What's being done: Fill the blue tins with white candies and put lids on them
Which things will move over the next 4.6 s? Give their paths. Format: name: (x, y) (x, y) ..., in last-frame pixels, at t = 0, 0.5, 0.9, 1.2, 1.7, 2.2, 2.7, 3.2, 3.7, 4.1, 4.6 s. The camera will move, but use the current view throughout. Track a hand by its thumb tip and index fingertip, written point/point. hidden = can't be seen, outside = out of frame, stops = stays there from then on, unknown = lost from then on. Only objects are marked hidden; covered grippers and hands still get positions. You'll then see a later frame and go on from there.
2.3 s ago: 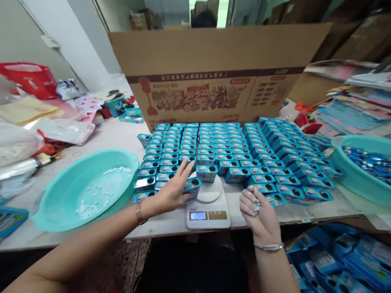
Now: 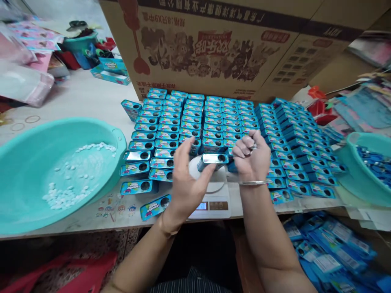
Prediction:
blue candy tin: (214, 162) (214, 162) (215, 162) (217, 162) (114, 104) (125, 117) stops
blue candy tin: (156, 208) (156, 208) (156, 208) (156, 208) (156, 208) (156, 208) (160, 206) (210, 171) (211, 171) (211, 171) (214, 168)
handful of white candies: (252, 147) (262, 157) hidden hidden hidden hidden (256, 191) (259, 176) (258, 164) (247, 160) (241, 157)
left hand: (213, 165)/(197, 139) (202, 181)/(194, 144) (215, 167)/(218, 146) (208, 162)/(215, 152) (107, 105)/(114, 97) (121, 112)/(120, 98) (159, 212)/(164, 201) (212, 177)/(215, 166) (184, 184)/(160, 150) (213, 178)/(209, 151) (226, 176)/(221, 155)
right hand: (255, 125)/(251, 136) (264, 136)/(261, 145) (242, 138)/(237, 143) (254, 143)/(249, 146) unknown

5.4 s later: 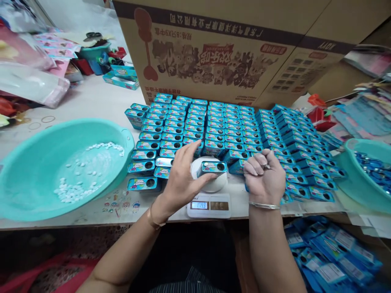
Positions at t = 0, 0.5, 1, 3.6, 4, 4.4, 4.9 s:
blue candy tin: (212, 168) (212, 171) (213, 169) (130, 123) stops
blue candy tin: hidden hidden hidden outside (61, 129) (216, 164) (218, 165)
blue candy tin: hidden hidden hidden outside (35, 168) (214, 175) (213, 178)
handful of white candies: (266, 165) (260, 178) hidden hidden hidden hidden hidden
left hand: (216, 174)/(206, 143) (205, 164)/(207, 160) (207, 163)/(208, 164) outside (58, 186)/(28, 102) (209, 179)/(223, 156) (207, 183)/(217, 169)
right hand: (267, 147)/(266, 155) (258, 170)/(259, 168) (241, 160)/(233, 165) unknown

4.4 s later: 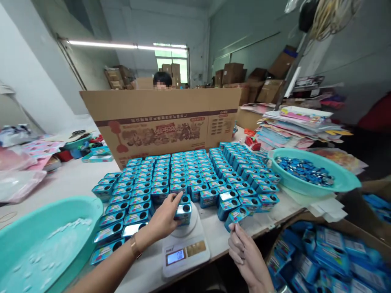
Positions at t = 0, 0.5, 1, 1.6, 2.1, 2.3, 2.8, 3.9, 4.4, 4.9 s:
blue candy tin: (182, 213) (179, 215) (128, 283) (137, 261) (132, 262) stops
handful of white candies: hidden hidden (215, 219) (207, 196) (190, 186) (184, 190) hidden hidden hidden hidden
left hand: (179, 219)/(185, 192) (175, 222)/(180, 206) (125, 290)/(133, 269) (127, 277)/(136, 243) (181, 215)/(169, 194) (189, 200)/(181, 187) (182, 207)/(164, 190) outside/(107, 289) outside/(92, 278) (125, 283)/(108, 264)
right hand: (236, 222)/(229, 227) (219, 213)/(217, 219) (215, 208)/(216, 207) (203, 187)/(206, 186) (188, 174)/(189, 176) (187, 176)/(188, 177) (190, 178)/(188, 179) (187, 189)/(186, 191) (194, 186)/(195, 189) (184, 197)/(184, 191)

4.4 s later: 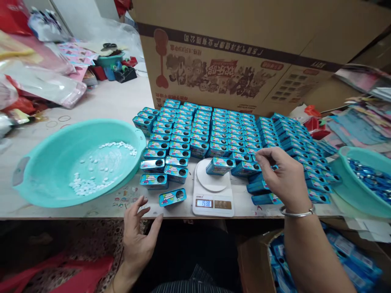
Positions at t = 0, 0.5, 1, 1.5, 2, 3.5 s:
blue candy tin: (221, 166) (221, 166) (195, 133) (130, 115) (136, 131) (141, 134)
blue candy tin: (173, 198) (173, 198) (156, 205) (105, 214) (71, 214) (218, 168)
left hand: (159, 215)/(142, 197) (166, 209)/(153, 192) (153, 211)/(153, 203) (105, 216)/(100, 207) (65, 220)/(64, 208) (157, 213)/(150, 201)
right hand: (258, 158)/(255, 161) (237, 164)/(236, 158) (196, 136)/(198, 129) (130, 115)/(133, 110) (137, 131)/(138, 126) (283, 196)/(280, 200)

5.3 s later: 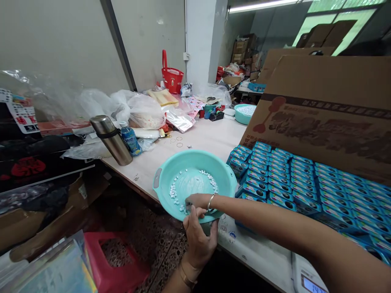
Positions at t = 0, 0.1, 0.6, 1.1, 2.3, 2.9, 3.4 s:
blue candy tin: hidden hidden hidden (369, 249) (381, 256) (381, 256) (366, 247)
handful of white candies: hidden (192, 194) (303, 189) outside outside hidden hidden
left hand: (211, 219)/(194, 206) (212, 219)/(194, 207) (255, 246)/(245, 223) (382, 265)/(378, 240) (320, 256)/(318, 239) (367, 262)/(362, 234) (378, 262)/(371, 236)

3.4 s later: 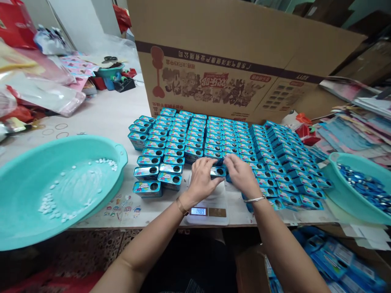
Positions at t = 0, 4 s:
right hand: (224, 160)/(224, 165) (78, 172)/(81, 170)

